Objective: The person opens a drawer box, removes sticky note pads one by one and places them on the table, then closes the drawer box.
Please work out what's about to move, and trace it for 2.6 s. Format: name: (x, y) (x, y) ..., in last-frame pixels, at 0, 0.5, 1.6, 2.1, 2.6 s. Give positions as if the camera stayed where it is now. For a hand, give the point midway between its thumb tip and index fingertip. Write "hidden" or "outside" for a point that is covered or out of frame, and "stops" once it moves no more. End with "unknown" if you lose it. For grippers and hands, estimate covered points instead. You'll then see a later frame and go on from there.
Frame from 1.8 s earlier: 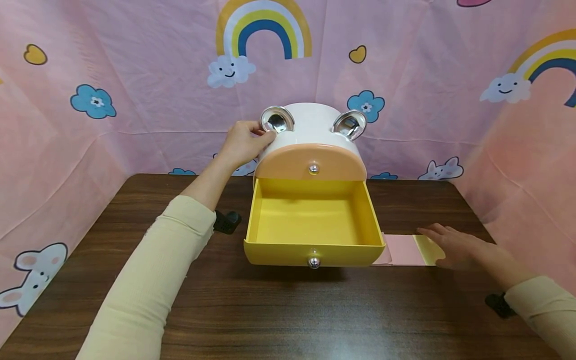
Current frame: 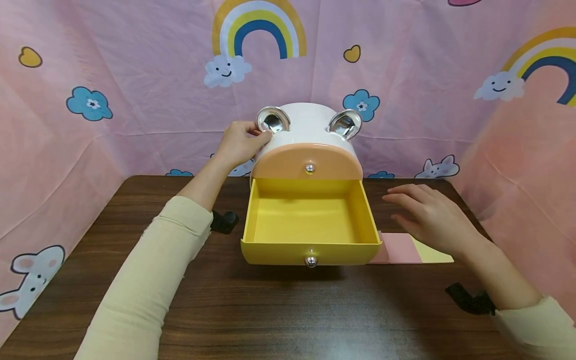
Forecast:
right hand: (376, 209) (358, 220) (306, 264) (299, 263) (300, 257)

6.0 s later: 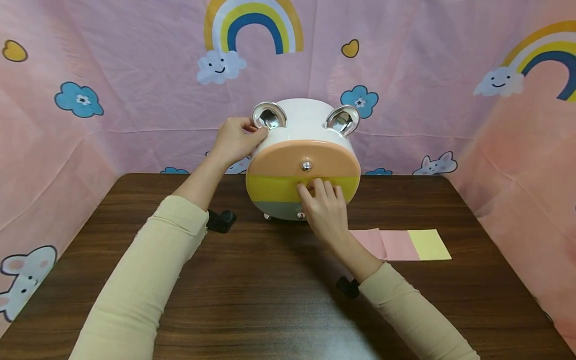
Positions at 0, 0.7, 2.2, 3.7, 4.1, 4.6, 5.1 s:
gray-green drawer: (297, 210) (297, 210) (300, 210) (303, 215) (304, 221) (304, 226) (304, 232)
right hand: (296, 187) (295, 195) (288, 214) (290, 227) (292, 239) (292, 248) (292, 262)

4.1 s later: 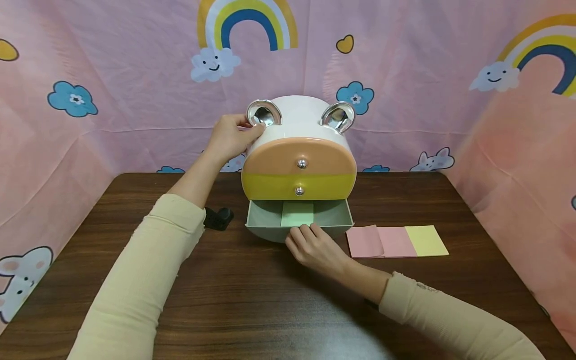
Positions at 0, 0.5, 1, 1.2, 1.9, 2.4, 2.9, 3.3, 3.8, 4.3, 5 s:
gray-green drawer: (300, 219) (300, 224) (300, 230) (300, 232) (300, 236) stops
right hand: (288, 237) (289, 246) (289, 260) (289, 263) (290, 270) (288, 274) (288, 276) (289, 263) (284, 251) (281, 237) (276, 237)

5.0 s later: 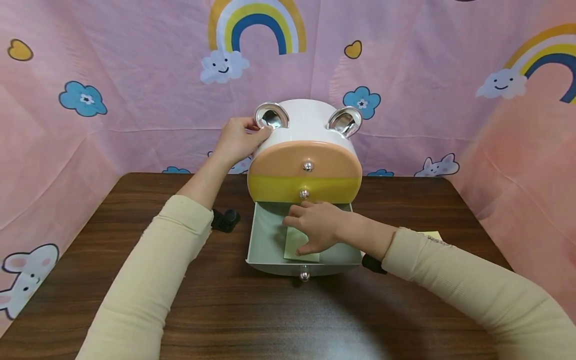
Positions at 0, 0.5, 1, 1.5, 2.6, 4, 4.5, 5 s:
green sticky note pad: (300, 244) (300, 244) (300, 244) (299, 246) (299, 239) (326, 236) (347, 222) (369, 215)
right hand: (281, 239) (280, 241) (278, 247) (279, 247) (284, 242) (310, 241) (330, 229) (351, 221)

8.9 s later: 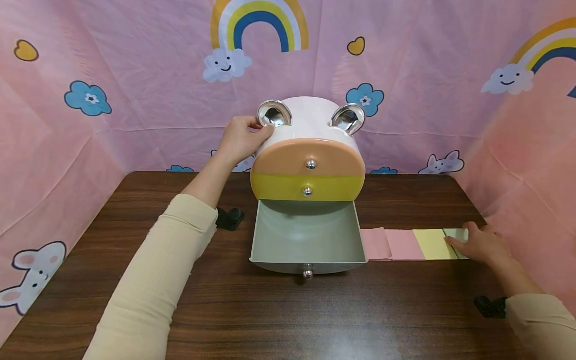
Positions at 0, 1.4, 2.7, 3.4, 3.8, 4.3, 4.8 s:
right hand: (448, 232) (449, 233) (423, 218) (377, 219) (349, 233) (319, 259) (298, 272)

